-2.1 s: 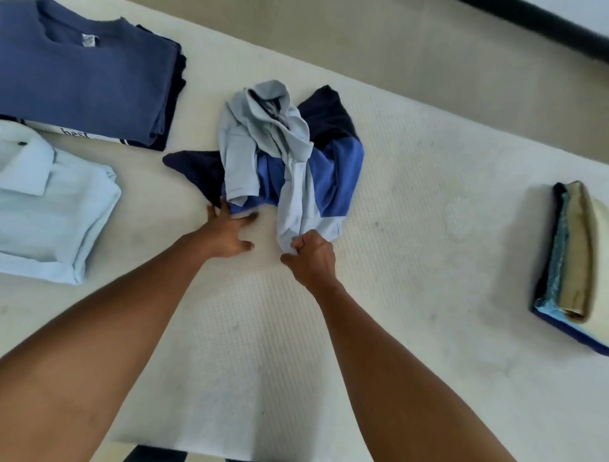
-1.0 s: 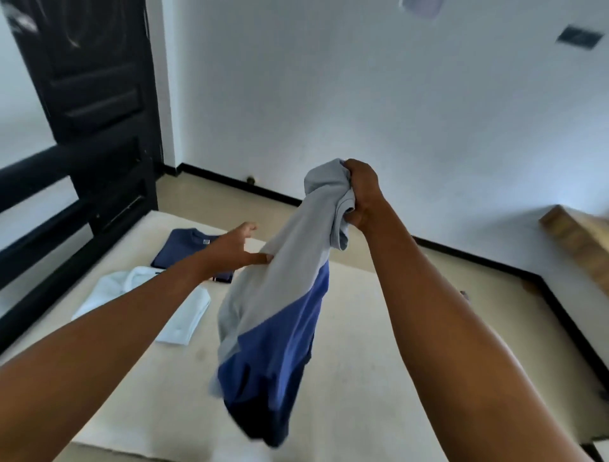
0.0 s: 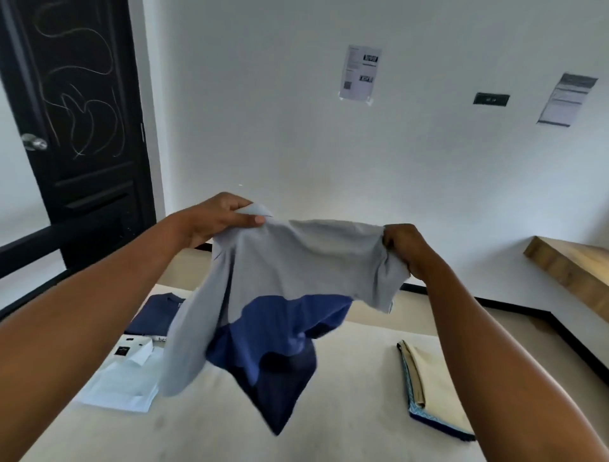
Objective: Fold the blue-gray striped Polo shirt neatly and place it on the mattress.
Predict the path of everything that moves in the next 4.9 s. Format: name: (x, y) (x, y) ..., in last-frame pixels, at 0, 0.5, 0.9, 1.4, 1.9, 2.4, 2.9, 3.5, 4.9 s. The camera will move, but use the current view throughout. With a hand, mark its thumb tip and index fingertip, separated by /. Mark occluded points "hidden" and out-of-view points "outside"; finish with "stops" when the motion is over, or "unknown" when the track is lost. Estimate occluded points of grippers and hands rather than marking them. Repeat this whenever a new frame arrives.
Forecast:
blue-gray striped polo shirt: (281, 300) (223, 324) (259, 320) (263, 323) (257, 330) (244, 339) (250, 319) (265, 320) (300, 399)
left hand: (266, 224)/(264, 228) (241, 252)/(238, 237) (223, 280)/(209, 281) (223, 286)/(212, 273) (237, 244)/(238, 242) (283, 254)/(271, 261) (258, 220)/(254, 228) (262, 253)/(257, 242) (245, 331)/(237, 340)
right hand: (377, 247)/(377, 245) (257, 226)/(256, 231) (271, 220)/(278, 228) (323, 257)/(344, 261) (314, 261)/(329, 265) (293, 313)/(305, 304) (310, 289)/(316, 298) (337, 282)/(343, 286) (359, 358)/(374, 371)

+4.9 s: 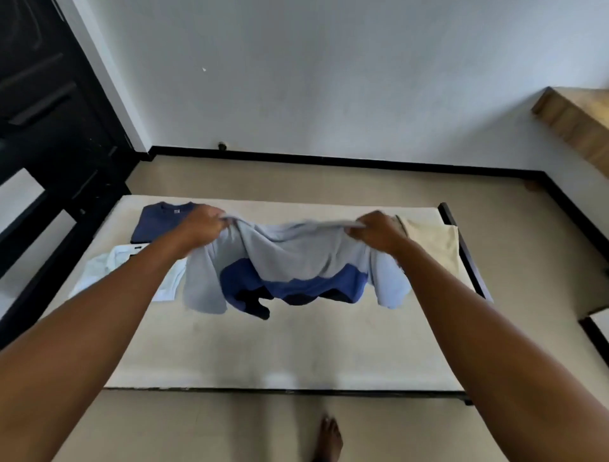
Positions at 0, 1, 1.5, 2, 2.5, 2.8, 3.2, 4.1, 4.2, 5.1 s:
blue-gray striped polo shirt: (295, 271) (270, 270) (270, 273) (271, 270) (272, 273) (272, 277) stops
left hand: (232, 221)/(226, 230) (202, 236)/(204, 236) (227, 231)/(228, 233) (241, 264)/(232, 249) (217, 327)/(212, 331) (215, 334)/(211, 343) (212, 338)/(200, 340) (224, 339)/(216, 335) (218, 346)/(209, 341) (285, 290)/(286, 281)
right hand: (348, 230)/(362, 240) (334, 229)/(332, 233) (310, 227)/(309, 233) (308, 263)/(317, 247) (327, 320)/(329, 326) (333, 328)/(338, 331) (328, 333)/(332, 325) (332, 331)/(339, 325) (334, 335)/(340, 329) (327, 275)/(330, 278)

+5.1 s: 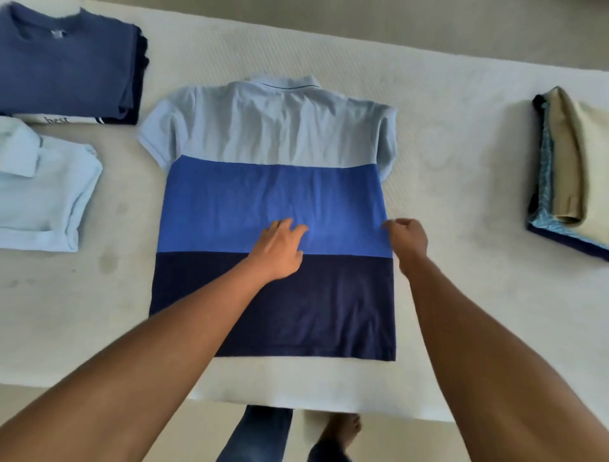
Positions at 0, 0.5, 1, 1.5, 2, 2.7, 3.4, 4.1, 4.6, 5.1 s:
blue-gray striped polo shirt: (276, 214) (275, 210) (282, 208) (285, 206) (285, 207) (275, 213) (267, 214) (262, 208) (257, 204) (258, 209)
left hand: (297, 245)/(301, 221) (310, 204)/(313, 170) (317, 197)/(316, 171) (305, 147)/(309, 164) (345, 171)/(340, 170) (282, 146)/(273, 141) (297, 136)/(291, 145) (277, 147)/(265, 133) (320, 249)/(307, 243) (307, 331)/(300, 323)
right hand: (385, 220)/(388, 222) (417, 154)/(414, 164) (418, 153)/(432, 151) (385, 175)/(381, 160) (370, 262)/(378, 255) (314, 337)/(320, 307) (365, 139)/(371, 124) (345, 132)/(364, 112) (338, 238)/(346, 236) (335, 358)/(347, 346)

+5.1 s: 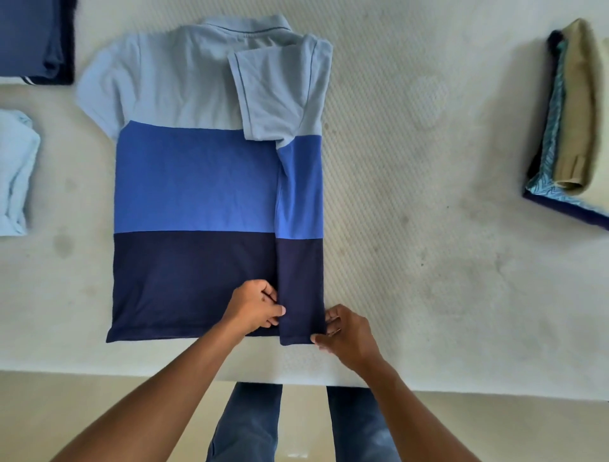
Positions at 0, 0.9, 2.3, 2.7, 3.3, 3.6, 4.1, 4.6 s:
blue-gray striped polo shirt: (221, 183) (232, 189) (221, 181) (228, 184) (214, 192) (204, 193) (196, 176) (170, 170)
left hand: (281, 312)/(274, 304) (248, 65)/(231, 58) (283, 94)/(283, 79) (286, 139)/(295, 130) (111, 172)/(118, 174) (96, 109)/(99, 121) (65, 84)/(73, 97) (75, 93)/(29, 43)
right hand: (310, 339)/(323, 326) (310, 79)/(309, 49) (319, 71)/(317, 87) (316, 112)/(327, 84) (192, 183)/(193, 164) (165, 168)/(191, 165) (125, 82)/(122, 80) (75, 67)/(100, 78)

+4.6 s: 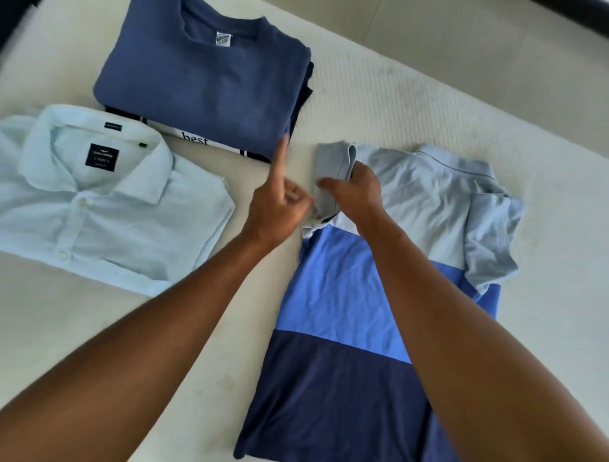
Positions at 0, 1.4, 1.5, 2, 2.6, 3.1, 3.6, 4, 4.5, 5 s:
blue-gray striped polo shirt: (381, 300) (420, 330) (422, 333) (411, 317) (413, 314) (421, 317) (418, 316) (417, 327) (425, 347) (447, 359)
left hand: (316, 199)/(299, 147) (338, 436)/(316, 450) (341, 395)/(327, 401) (374, 178)/(360, 153) (380, 184)/(355, 153) (354, 215)/(353, 205) (352, 309)/(335, 293) (326, 445)/(312, 427) (322, 459)/(303, 423) (342, 426)/(355, 450)
right hand: (321, 173)/(331, 184) (349, 384)/(356, 384) (378, 345)/(376, 347) (439, 225)/(437, 238) (433, 221)/(451, 209) (390, 224)/(405, 199) (361, 345)/(374, 333) outside/(355, 448) outside/(471, 448) (490, 455)/(483, 451)

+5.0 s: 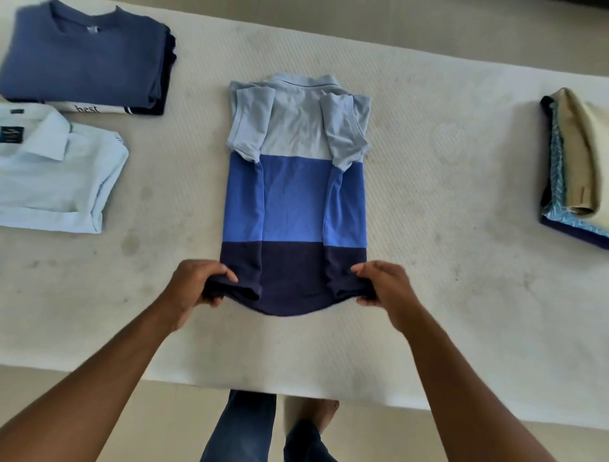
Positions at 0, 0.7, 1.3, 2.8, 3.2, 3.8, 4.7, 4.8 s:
blue-gray striped polo shirt: (295, 202) (298, 164) (293, 151) (299, 143) (313, 98) (329, 192) (331, 188) (333, 188)
left hand: (224, 272)/(234, 284) (234, 217)/(226, 225) (215, 146)/(219, 148) (251, 148)/(230, 150) (336, 75)/(324, 41) (320, 193)/(324, 186) (266, 153)/(262, 152) (282, 163)/(282, 161)
right hand: (358, 274)/(354, 274) (350, 215)/(364, 218) (370, 161)/(371, 163) (321, 133)/(342, 109) unknown

